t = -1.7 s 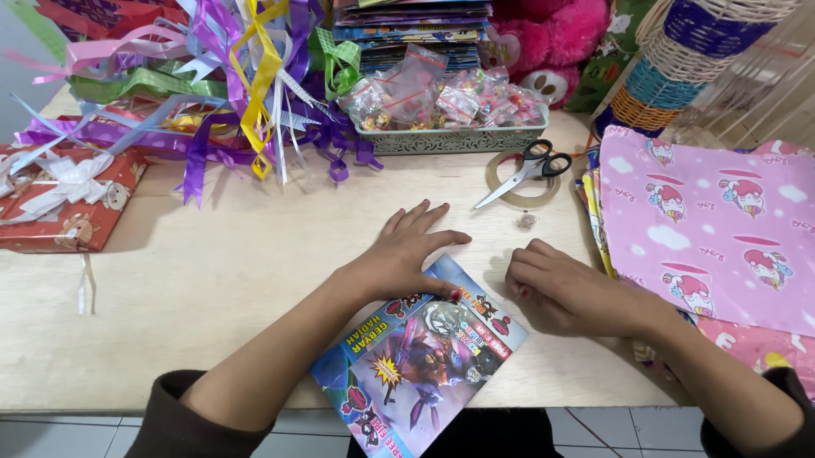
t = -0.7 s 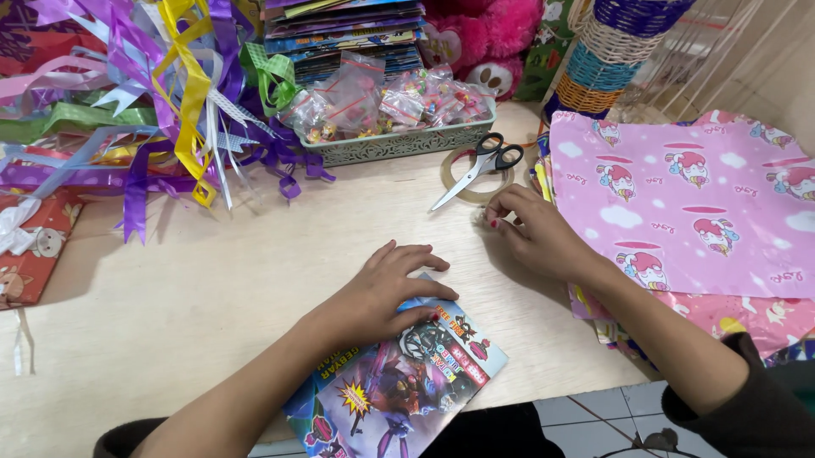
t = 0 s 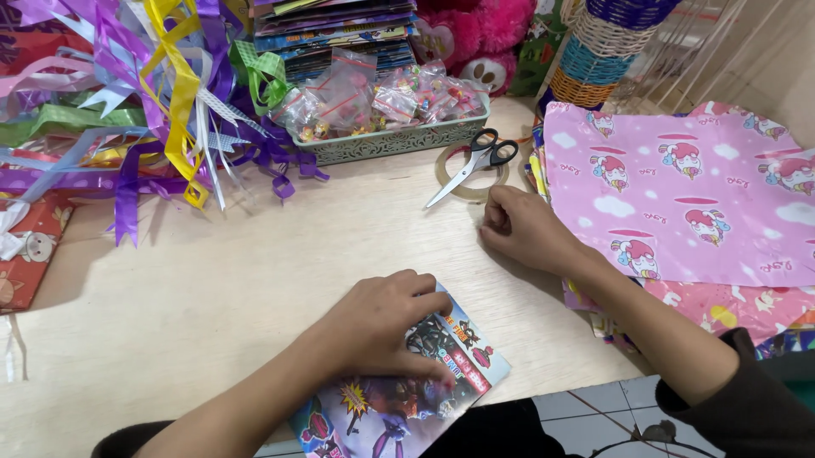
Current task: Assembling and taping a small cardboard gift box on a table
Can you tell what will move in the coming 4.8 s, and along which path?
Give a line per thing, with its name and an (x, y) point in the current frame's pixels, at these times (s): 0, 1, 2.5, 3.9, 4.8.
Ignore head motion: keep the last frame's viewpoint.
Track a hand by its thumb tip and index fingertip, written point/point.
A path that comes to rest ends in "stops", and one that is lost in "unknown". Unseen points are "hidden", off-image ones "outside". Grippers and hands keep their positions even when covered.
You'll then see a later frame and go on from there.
colorful printed cardboard gift box: (397, 379) (388, 316) (378, 314) stops
left hand: (451, 384)/(441, 316) (436, 397)/(458, 317) (452, 359)/(449, 274) stops
right hand: (487, 228)/(503, 222) (478, 251)/(460, 248) (456, 309)/(457, 317) (460, 308)/(468, 311) (462, 311)/(466, 312)

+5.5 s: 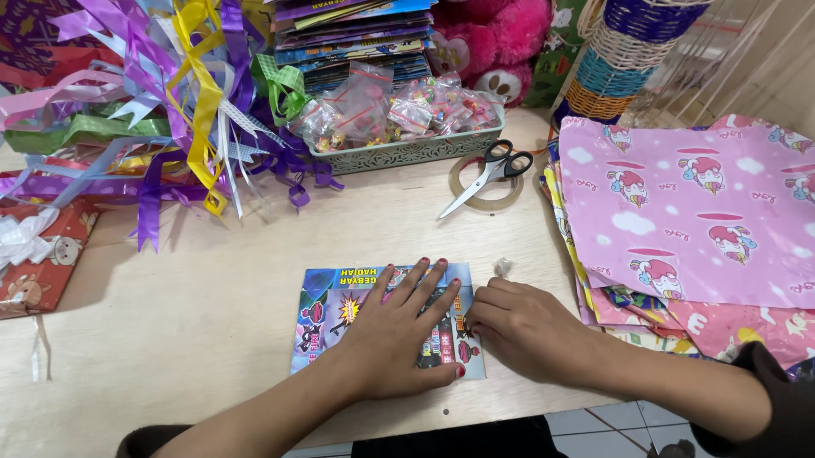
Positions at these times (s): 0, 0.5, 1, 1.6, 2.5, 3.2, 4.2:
colorful printed cardboard gift box: (387, 323) (386, 324) (387, 325) (386, 324) (370, 305) (360, 299) (399, 253)
left hand: (462, 371)/(460, 283) (460, 373)/(459, 284) (460, 376)/(461, 284) (466, 388)/(462, 283) (443, 360)/(438, 252) (429, 355)/(443, 252) (469, 336)/(446, 226)
right hand: (474, 321)/(475, 326) (473, 330)/(472, 324) (503, 321)/(502, 325) (503, 259)/(509, 264) (514, 255)/(507, 246) (456, 243)/(439, 206) (463, 247)/(457, 194)

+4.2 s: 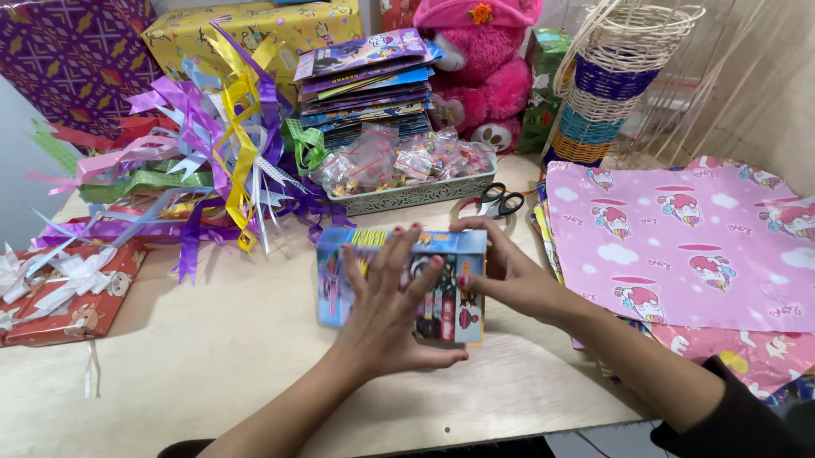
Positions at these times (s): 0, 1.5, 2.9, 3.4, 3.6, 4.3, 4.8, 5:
colorful printed cardboard gift box: (402, 284) (406, 236) (428, 242) (415, 242) (427, 266) (429, 280) (421, 276) (417, 274)
left hand: (467, 361)/(440, 259) (416, 347)/(423, 271) (406, 302)/(431, 272) (394, 297)/(422, 278) (400, 297)/(429, 287) (397, 313)/(431, 317) (368, 288)/(399, 285) (367, 280)/(394, 281)
right hand: (459, 278)/(453, 232) (453, 310)/(456, 239) (463, 295)/(457, 249) (459, 290)/(460, 249) (445, 322)/(464, 315) (425, 379)/(409, 365) (494, 312)/(467, 305) (471, 317)/(439, 309)

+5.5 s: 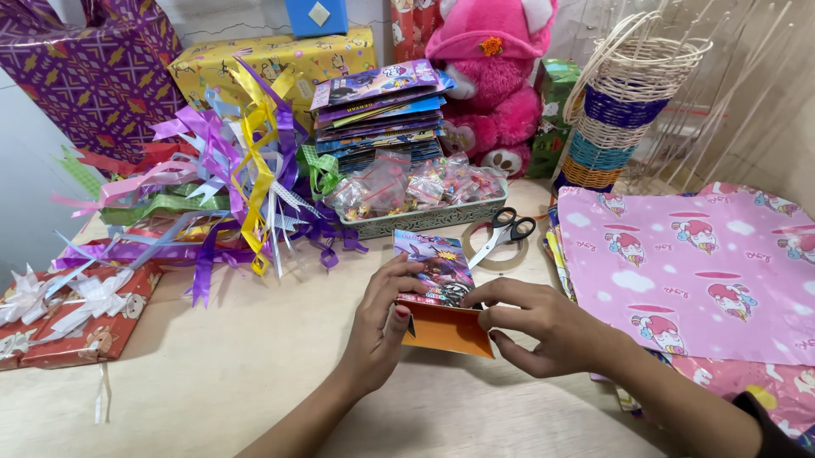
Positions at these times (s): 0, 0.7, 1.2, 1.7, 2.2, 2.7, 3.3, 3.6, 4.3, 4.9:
colorful printed cardboard gift box: (437, 286) (443, 283) (442, 285) (450, 288) (451, 281) (458, 277) (466, 283) (455, 284) (278, 247) (312, 326)
left hand: (402, 306)/(427, 291) (438, 328)/(432, 285) (445, 328)/(443, 293) (435, 316)/(452, 294) (442, 323)/(456, 290) (420, 318)/(450, 305) (435, 331)/(460, 321) (433, 330)/(451, 322) (278, 283)/(276, 254) (323, 284)/(332, 285)
right hand: (493, 330)/(474, 323) (501, 327)/(493, 329) (474, 327)/(467, 322) (489, 349)/(482, 319) (488, 299)/(505, 283) (505, 324)/(491, 303) (526, 307)/(501, 310) (502, 323)/(492, 309) (509, 253)/(502, 236) (383, 235)/(382, 221)

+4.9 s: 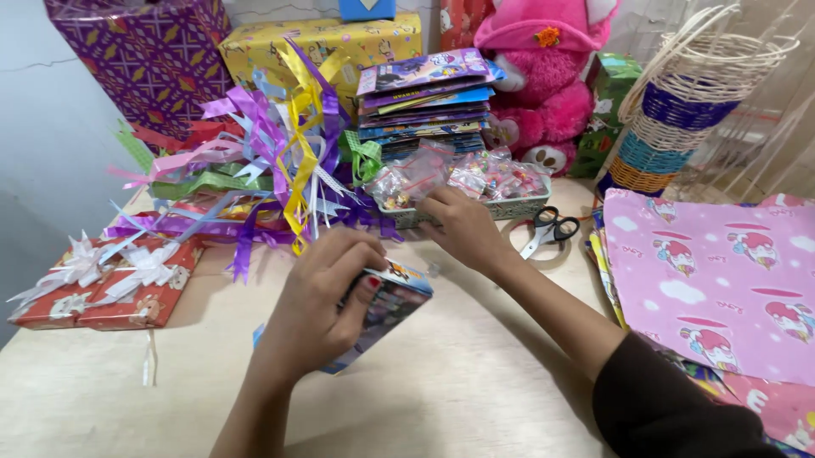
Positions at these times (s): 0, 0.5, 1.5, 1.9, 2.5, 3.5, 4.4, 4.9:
colorful printed cardboard gift box: (363, 312) (358, 315) (467, 329) (471, 333) (473, 338) (474, 341) (482, 341) (486, 345)
left hand: (376, 271)/(383, 272) (385, 284)/(391, 282) (474, 258)/(485, 255) (478, 252)/(486, 252) (490, 267)/(496, 260) (513, 297)/(504, 283) (515, 307)/(513, 286) (521, 314)/(534, 296)
right hand: (421, 226)/(422, 212) (411, 208)/(413, 211) (513, 282)/(511, 275) (509, 274)/(509, 272) (510, 277)/(513, 275) (525, 282)/(525, 286) (520, 268)/(530, 255) (520, 291)/(524, 278)

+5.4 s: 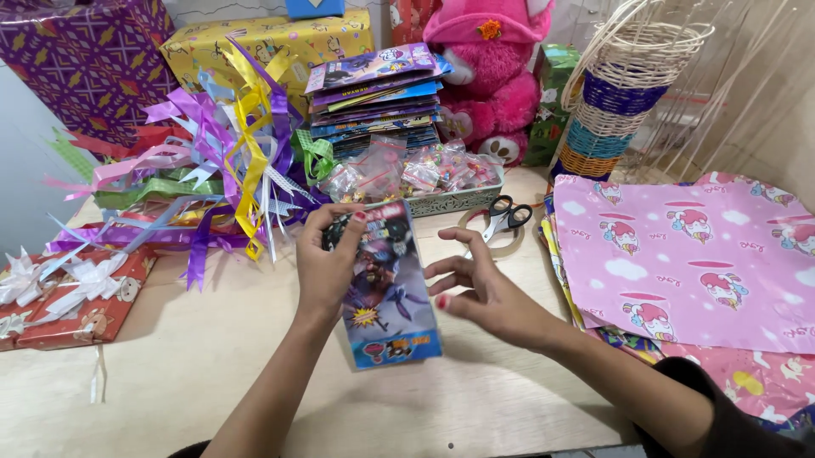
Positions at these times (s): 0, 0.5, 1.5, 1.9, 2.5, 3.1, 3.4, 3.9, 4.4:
colorful printed cardboard gift box: (382, 285) (447, 280) (455, 327) (452, 315) (452, 313) (458, 327) (456, 326) (467, 319) (529, 335)
left hand: (363, 216)/(363, 209) (384, 239)/(365, 198) (415, 338)/(431, 218) (441, 309)/(435, 286) (447, 314)/(456, 299) (456, 323)/(465, 311) (457, 325)/(466, 314) (452, 321)/(460, 303) (532, 437)/(529, 429)
right hand: (435, 303)/(438, 238) (496, 269)/(458, 226) (478, 290)/(483, 264) (471, 293)/(474, 280) (485, 309)/(472, 293) (505, 292)/(503, 297) (506, 296)/(507, 295) (567, 216)/(560, 223) (547, 191)/(545, 200)

